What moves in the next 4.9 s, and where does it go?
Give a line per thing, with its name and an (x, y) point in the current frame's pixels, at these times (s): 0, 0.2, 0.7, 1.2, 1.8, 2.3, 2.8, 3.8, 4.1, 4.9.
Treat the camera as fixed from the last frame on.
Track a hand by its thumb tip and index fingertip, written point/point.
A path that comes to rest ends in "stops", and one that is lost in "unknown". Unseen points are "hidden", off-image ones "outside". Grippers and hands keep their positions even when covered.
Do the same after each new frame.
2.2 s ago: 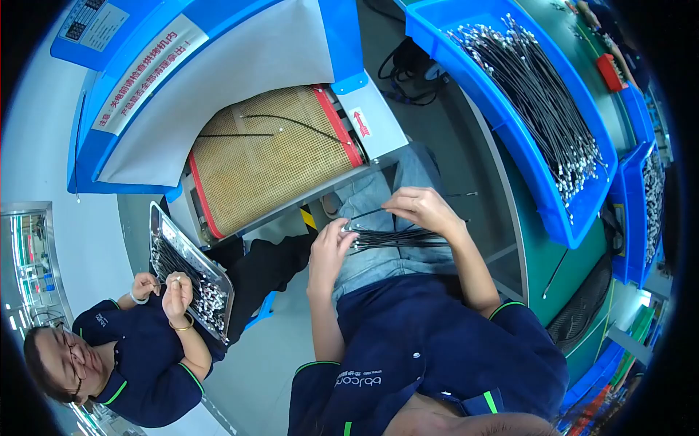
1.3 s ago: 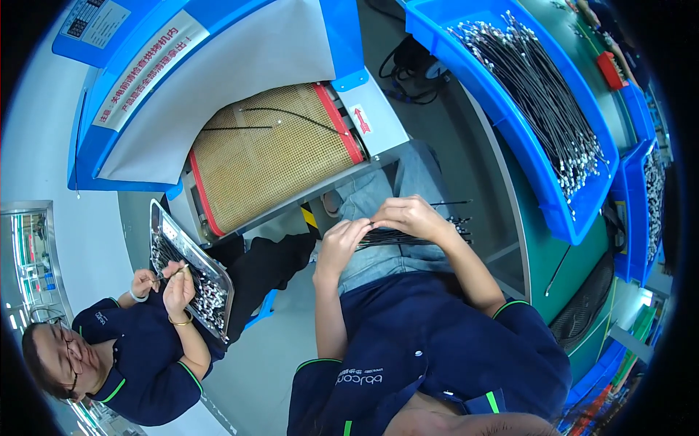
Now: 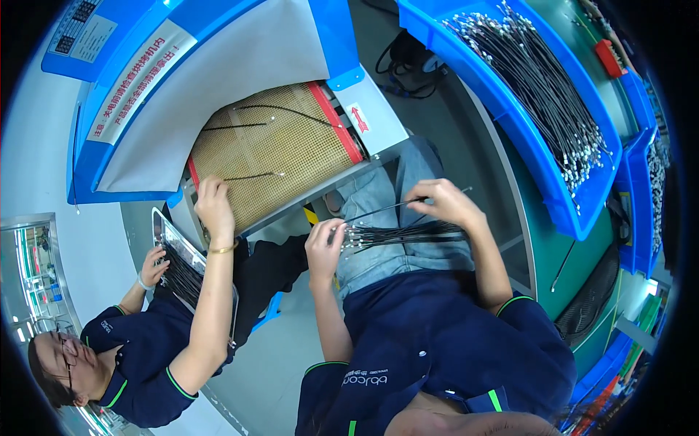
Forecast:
black cable with metal end terminals: (402, 203) (394, 198) (348, 209) (336, 211) (329, 214) (328, 216) (331, 215) (305, 208) (279, 153) (285, 121)
left hand: (342, 224)/(339, 219) (341, 216)/(326, 204) (322, 217)/(326, 211) (314, 221)/(318, 215) (307, 226)/(310, 218) (308, 226)/(310, 219) (310, 225)/(313, 219) (311, 200)/(312, 191) (363, 220)/(356, 206) (384, 243)/(382, 237)
right hand: (411, 207)/(410, 200) (411, 202)/(411, 195) (406, 201)/(406, 195) (397, 200)/(396, 193) (390, 202)/(392, 195) (392, 203)/(394, 197) (395, 207)/(397, 201) (374, 198)/(376, 193) (352, 166)/(357, 163) (364, 178)/(367, 174)

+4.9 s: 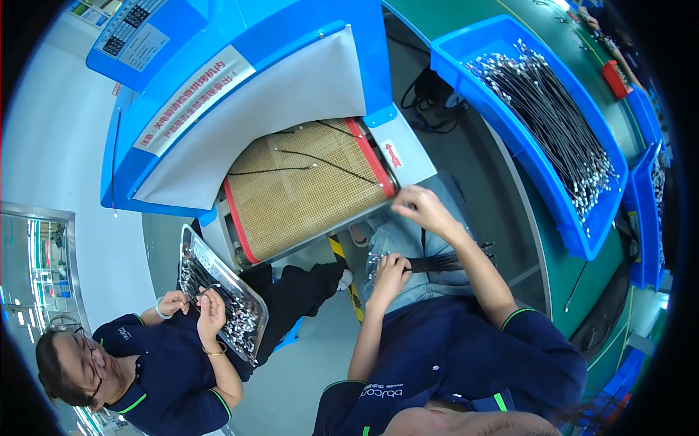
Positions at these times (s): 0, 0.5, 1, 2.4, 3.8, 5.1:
black cable with metal end terminals: hidden (436, 245) (433, 232) (419, 223) (441, 220) (436, 229)
left hand: (409, 272)/(407, 266) (388, 265)/(386, 260) (359, 264)/(360, 262) (368, 257)/(368, 250) (397, 248)/(394, 243) (393, 252)/(392, 247)
right hand: (395, 210)/(397, 206) (435, 250)/(431, 246) (459, 229)/(456, 222) (443, 222)/(438, 215) (412, 245)/(405, 239) (410, 248)/(407, 241)

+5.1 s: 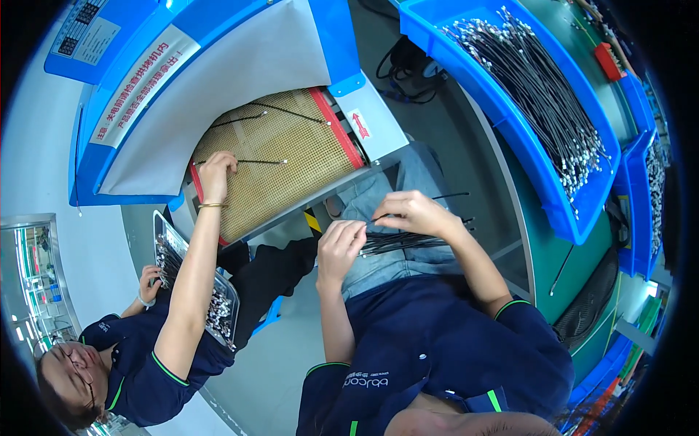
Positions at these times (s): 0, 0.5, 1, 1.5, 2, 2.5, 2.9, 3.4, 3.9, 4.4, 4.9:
black cable with metal end terminals: (408, 204) (409, 208) (373, 202) (349, 209) (347, 207) (348, 209) (352, 210) (349, 211) (349, 215) (326, 197) (287, 141)
left hand: (363, 229)/(361, 224) (357, 227)/(356, 223) (350, 216)/(339, 202) (323, 221)/(321, 213) (318, 223)/(318, 217) (318, 224)/(318, 217) (319, 225)/(319, 218) (321, 224)/(321, 216) (334, 216)/(334, 210) (355, 217)/(351, 206) (383, 248)/(382, 237)
right hand: (381, 224)/(378, 217) (384, 221)/(383, 212) (400, 206)/(401, 198) (408, 205)/(407, 196) (407, 200)/(407, 193) (406, 204)/(408, 198) (407, 205)/(410, 201) (416, 208)/(415, 199) (396, 208)/(399, 200) (380, 195)/(384, 188) (335, 151)/(339, 149)

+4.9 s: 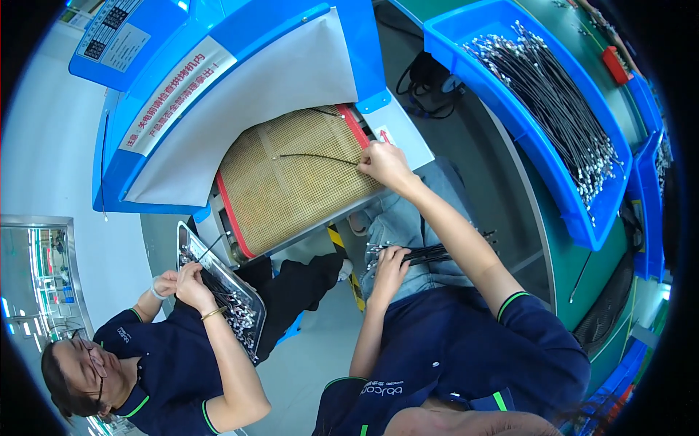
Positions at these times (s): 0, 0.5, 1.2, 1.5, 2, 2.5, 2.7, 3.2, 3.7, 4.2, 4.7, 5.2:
black cable with metal end terminals: (322, 156) (329, 155) (342, 149) stops
black cable with metal end terminals: hidden hidden hidden hidden (433, 242) (435, 228) (446, 214) (441, 217) (448, 220) (452, 218) (429, 218) (417, 221)
left hand: (408, 262)/(407, 251) (409, 262)/(406, 256) (406, 267)/(404, 256) (394, 262)/(391, 250) (379, 260)/(376, 254) (373, 259)/(372, 256) (405, 245)/(402, 240) (399, 245)/(396, 241) (395, 245)/(392, 238) (394, 246)/(393, 241) (371, 241)/(369, 235) (396, 231)/(391, 219)
right hand: (362, 167)/(366, 165) (375, 177)/(380, 173) (435, 255)/(438, 246) (439, 251)/(441, 245) (445, 244)/(445, 239) (454, 228)/(449, 222) (416, 239)/(412, 233) (409, 241)/(406, 234) (408, 244)/(407, 237) (413, 238)/(413, 232) (435, 221)/(434, 214) (420, 224)/(421, 218)

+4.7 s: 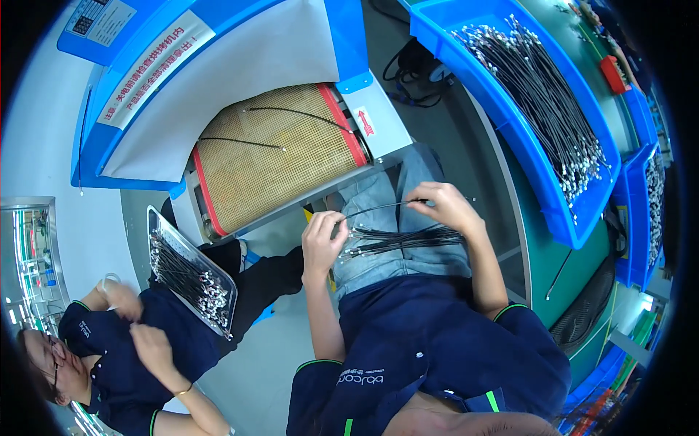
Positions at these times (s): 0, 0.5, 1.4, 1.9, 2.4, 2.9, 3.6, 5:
black cable with metal end terminals: (404, 203) (391, 202) (369, 195) (376, 198) (379, 199) (381, 200) (370, 206) (290, 134)
left hand: (343, 222)/(342, 216) (369, 214)/(366, 202) (322, 217)/(326, 210) (323, 217)/(326, 209) (323, 216)/(326, 210) (324, 218)/(327, 211) (335, 209)/(338, 203) (385, 246)/(386, 230)
right hand: (410, 206)/(409, 199) (394, 208)/(395, 202) (408, 202)/(411, 195) (413, 203)/(411, 196) (411, 206)/(413, 201) (413, 208)/(413, 203) (398, 208)/(402, 200) (348, 160)/(351, 155)

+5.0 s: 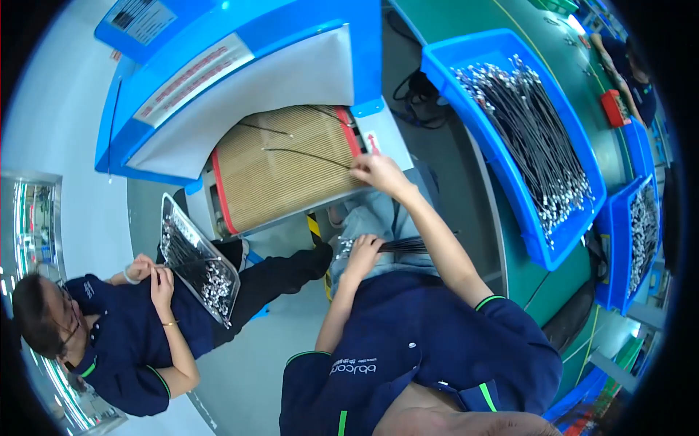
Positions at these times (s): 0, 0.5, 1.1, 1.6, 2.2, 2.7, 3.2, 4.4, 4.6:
black cable with metal end terminals: (312, 156) (337, 127) stops
black cable with metal end terminals: hidden hidden (403, 228) (398, 219) (400, 220) (413, 215) (416, 210) (414, 216) (401, 216)
left hand: (381, 256)/(383, 242) (381, 260)/(382, 244) (357, 250)/(358, 243) (329, 240)/(332, 236) (332, 243)/(335, 244) (367, 227)/(367, 223) (367, 229)/(367, 226) (366, 228)/(366, 224) (354, 228)/(354, 223)
right hand: (355, 176)/(357, 172) (403, 250)/(402, 244) (417, 228)/(415, 224) (424, 227)/(420, 213) (415, 223)/(412, 216) (382, 224)/(378, 218) (387, 228)/(382, 221) (382, 227)/(382, 221) (391, 225)/(390, 217)

